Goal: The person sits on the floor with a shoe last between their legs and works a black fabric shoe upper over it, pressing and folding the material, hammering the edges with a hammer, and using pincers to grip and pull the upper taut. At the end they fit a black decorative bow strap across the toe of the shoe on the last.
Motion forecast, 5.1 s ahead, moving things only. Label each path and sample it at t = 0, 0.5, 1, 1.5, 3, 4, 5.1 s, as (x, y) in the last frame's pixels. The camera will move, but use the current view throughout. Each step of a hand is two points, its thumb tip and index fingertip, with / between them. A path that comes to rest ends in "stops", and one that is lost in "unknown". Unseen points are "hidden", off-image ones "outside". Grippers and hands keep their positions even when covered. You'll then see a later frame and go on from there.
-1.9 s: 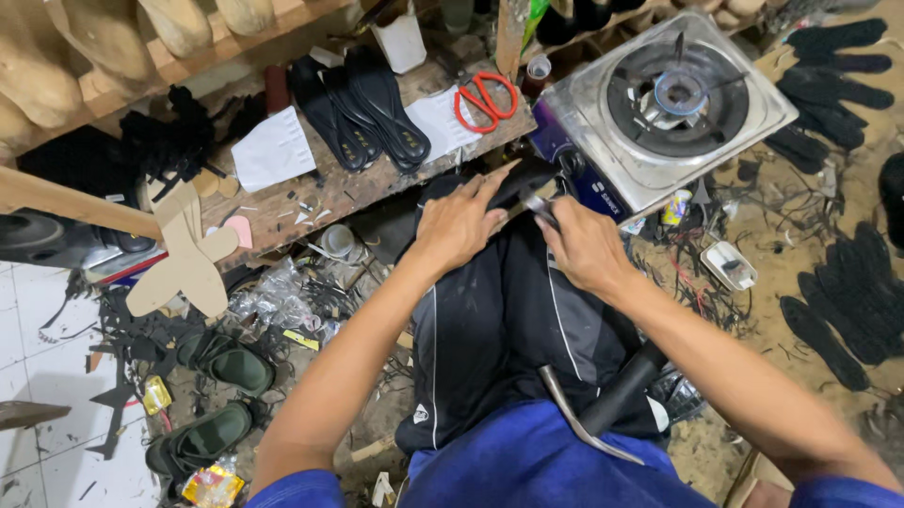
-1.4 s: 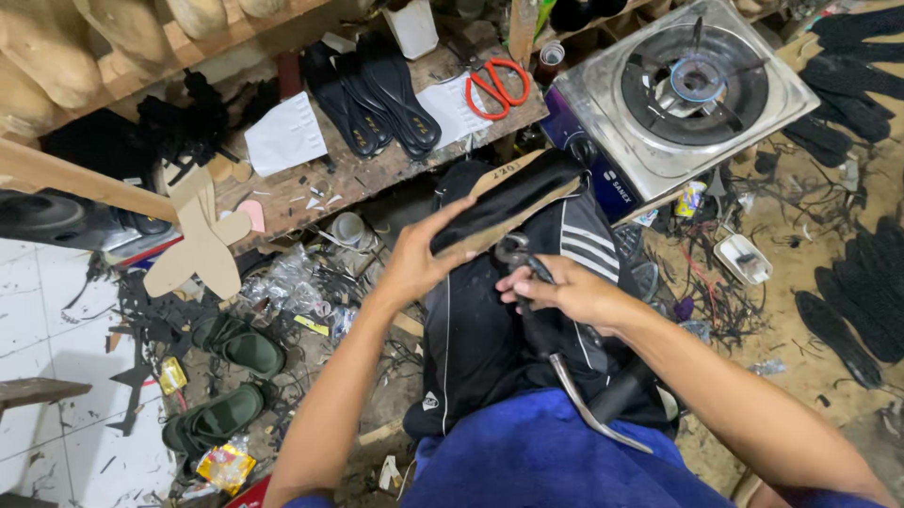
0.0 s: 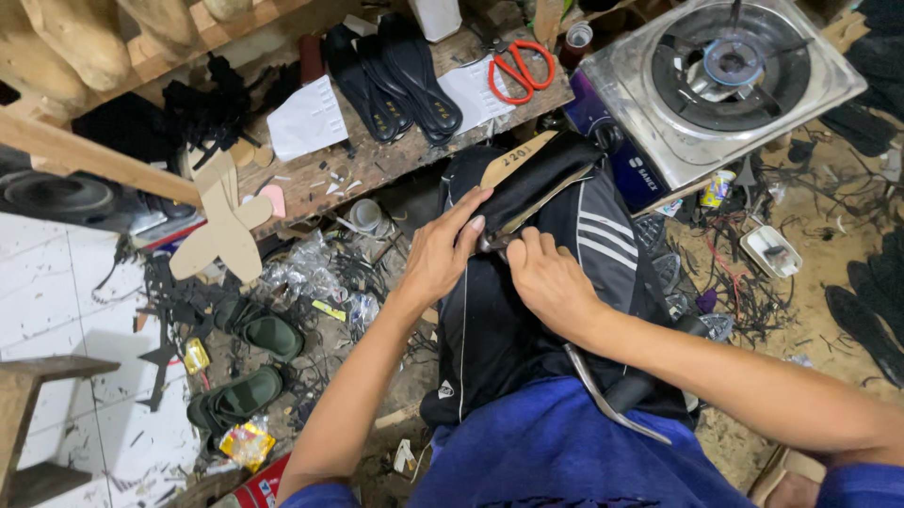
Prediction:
wooden shoe last with black fabric upper: (531, 181) (536, 178) (535, 183) (537, 181) (540, 196) (559, 192) (545, 203)
metal pincers: (501, 246) (512, 239) (528, 236) (529, 232) (528, 372) stops
cobbler's hammer with black handle: (621, 395) (621, 395) (621, 395) (621, 395) (705, 307) (614, 254) (643, 242)
left hand: (479, 222)/(486, 190) (493, 218)/(496, 181) (494, 236)/(509, 182) (505, 217)/(504, 177) (497, 240)/(491, 193) (514, 241)/(508, 209) (509, 243)/(504, 214)
right hand: (528, 270)/(528, 259) (542, 265)/(540, 250) (535, 261)/(542, 249) (552, 260)/(554, 245) (736, 343)/(725, 315) (582, 255)/(584, 240) (612, 252)/(616, 237)

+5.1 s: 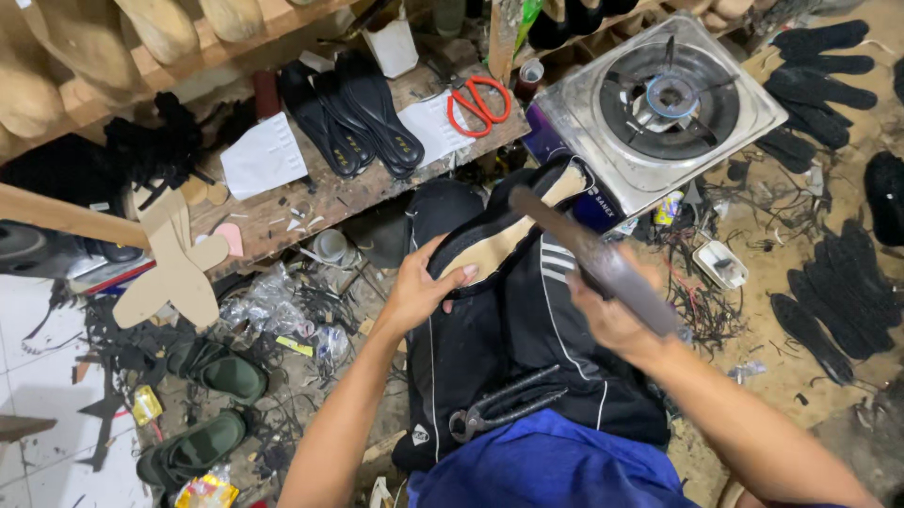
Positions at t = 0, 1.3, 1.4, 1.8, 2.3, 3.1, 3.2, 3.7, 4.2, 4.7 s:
wooden shoe last with black fabric upper: (506, 229) (494, 232) (476, 227) (458, 225) (474, 239) (472, 282) (466, 283) (488, 283) (484, 344) (463, 264)
metal pincers: (506, 404) (506, 404) (506, 404) (506, 404) (506, 404) (506, 404) (506, 404) (506, 404) (506, 404) (485, 410)
cobbler's hammer with black handle: (599, 268) (595, 427) stops
left hand: (473, 270)/(467, 240) (437, 240)/(412, 201) (422, 234)/(464, 214) (409, 220)/(492, 214) (416, 219)/(498, 205) (452, 300)/(426, 245) (495, 299)/(451, 239) (468, 254)/(479, 223) (455, 233)/(482, 260) (423, 160)/(453, 191)
right hand: (571, 276)/(574, 261) (557, 262)/(551, 240) (529, 288)/(532, 262) (547, 299)/(539, 279) (557, 330)/(571, 281) (519, 323)/(509, 288) (517, 317)/(509, 287) (516, 297)/(511, 259) (512, 303)/(518, 297) (502, 412)/(505, 392)

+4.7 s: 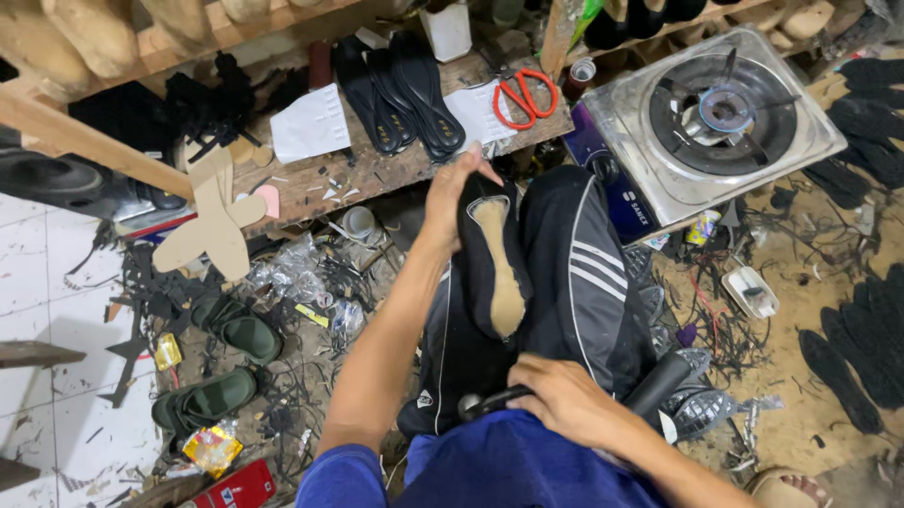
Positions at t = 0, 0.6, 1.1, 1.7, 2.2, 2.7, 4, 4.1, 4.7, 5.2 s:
wooden shoe last with black fabric upper: (494, 257) (537, 298) (535, 304) (534, 306) (536, 306) (531, 299) (538, 318) stops
metal pincers: (500, 402) (601, 302) (579, 286) (571, 280) (553, 140) (541, 132) (597, 270) (588, 271) (579, 261) (574, 251)
left hand: (469, 148)/(494, 184) (524, 208)/(548, 242) (524, 204)/(547, 241) (531, 206)/(548, 240) (541, 260)/(532, 218) (512, 247)/(525, 225) (539, 215)/(554, 253) stops
right hand: (514, 408)/(519, 389) (584, 347)/(589, 329) (558, 326)/(578, 311) (560, 317)/(575, 314) (571, 177)/(573, 144) (570, 179)/(575, 178) (591, 319)/(601, 302) (574, 311)/(587, 295) (579, 299)/(593, 284) (588, 298)/(603, 280)

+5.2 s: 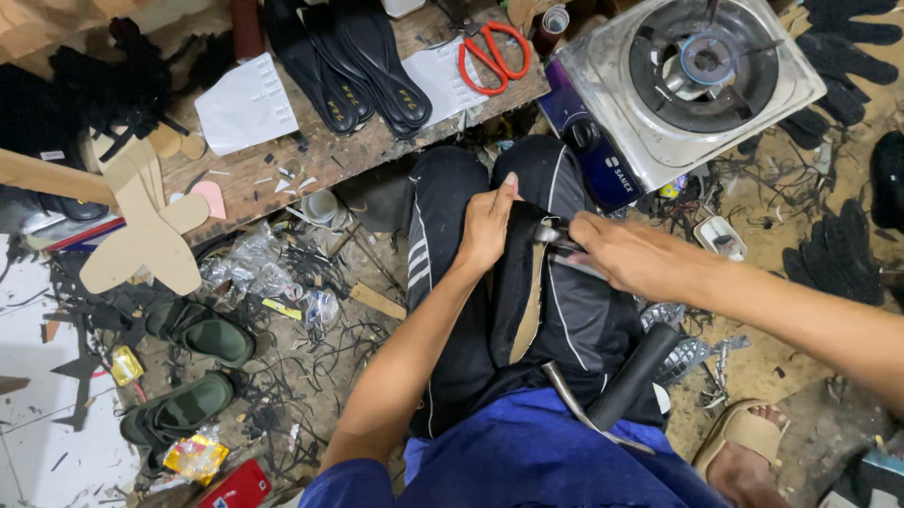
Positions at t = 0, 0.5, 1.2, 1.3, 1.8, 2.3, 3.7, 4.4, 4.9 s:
wooden shoe last with black fabric upper: (520, 285) (531, 295) (529, 296) (531, 301) (529, 298) (524, 297) (489, 205) (479, 226) (464, 237)
metal pincers: (562, 237) (573, 251) (572, 242) (576, 247) (577, 242) (569, 246) (535, 244) (512, 261) (491, 272)
left hand: (510, 176)/(520, 212) (527, 189)/(536, 225) (523, 188)/(532, 220) (528, 195)/(536, 227) (520, 191)/(532, 224) (516, 192)/(527, 223) (452, 109)/(490, 166) (434, 141)/(467, 193) (410, 158)/(440, 210)
right hand: (566, 267)/(580, 246) (621, 270)/(617, 255) (597, 259)/(598, 235) (605, 280)/(609, 255) (601, 267)/(615, 244) (586, 267)/(599, 251) (533, 273)/(564, 251) (513, 289)/(541, 272) (496, 302)/(519, 286)

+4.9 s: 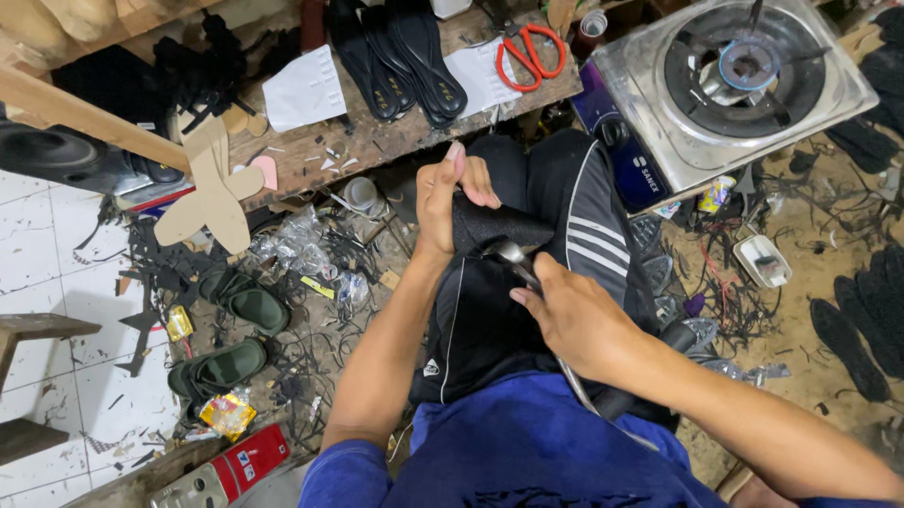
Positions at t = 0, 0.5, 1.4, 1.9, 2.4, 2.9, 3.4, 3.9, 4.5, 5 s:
wooden shoe last with black fabric upper: (497, 229) (488, 232) (552, 201) (565, 207) (562, 210) (561, 210) (536, 254) (545, 257) stops
metal pincers: (520, 265) (506, 273) (523, 354) stops
cobbler's hammer with black handle: (610, 404) (610, 404) (658, 393) (546, 213) (595, 246) (570, 236) (835, 266) (745, 290) (602, 244) (633, 292)
left hand: (452, 151)/(476, 202) (434, 160)/(457, 210) (451, 141)/(475, 165) (460, 145)/(481, 174) (460, 145)/(480, 176) (455, 143)/(475, 169) (542, 133)/(540, 161) (549, 139)/(543, 163) (547, 138)/(553, 161) (548, 139)/(552, 164)
right hand: (522, 296)/(547, 283) (506, 300)/(516, 300) (708, 403)/(676, 374) (537, 239)/(543, 218) (570, 260)/(576, 246) (562, 269)/(566, 249) (679, 308)/(682, 295) (610, 264)/(619, 252) (602, 263)/(622, 236) (593, 276)/(618, 249)

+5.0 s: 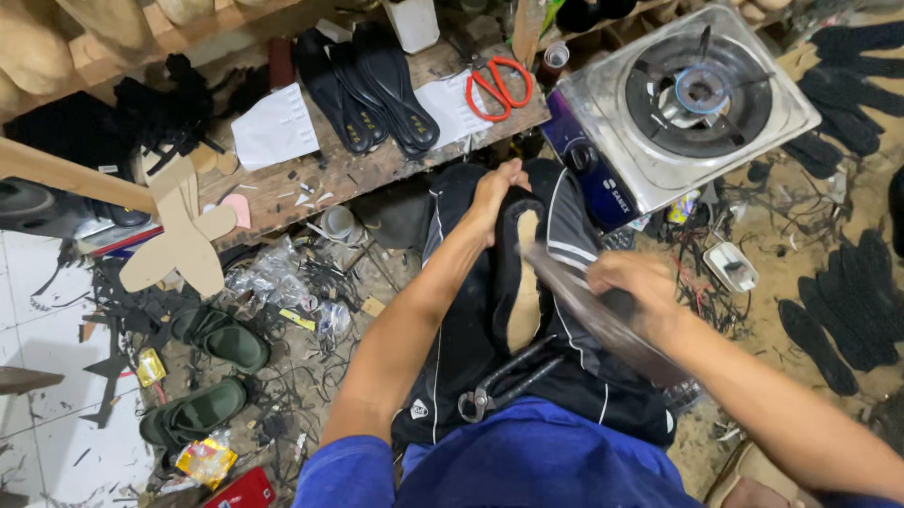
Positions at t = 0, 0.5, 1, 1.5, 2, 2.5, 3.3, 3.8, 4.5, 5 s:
wooden shoe last with black fabric upper: (520, 275) (516, 277) (515, 275) (516, 282) (520, 215) (535, 267) (494, 254) (471, 238) (432, 251) (537, 262)
cobbler's hammer with black handle: (607, 313) (565, 248) (552, 262) (584, 297) (637, 286) (758, 424) (637, 265) (563, 292) (570, 352) (631, 371)
left hand: (517, 160)/(522, 184) (513, 156)/(520, 177) (514, 155)/(520, 179) (521, 226)/(513, 188) (550, 254)/(541, 188) (564, 316)/(511, 218) (521, 299)/(485, 217) (463, 255)/(435, 219) (337, 232)/(355, 225) (531, 374)/(517, 321)
right hand: (568, 295)/(591, 268) (560, 269)/(574, 246) (557, 280)/(573, 259) (572, 313)/(586, 297) (616, 314)/(623, 301) (682, 395)/(696, 361) (608, 301)/(604, 326) (553, 316)/(563, 296) (575, 371)/(574, 346) (528, 319)/(540, 274)

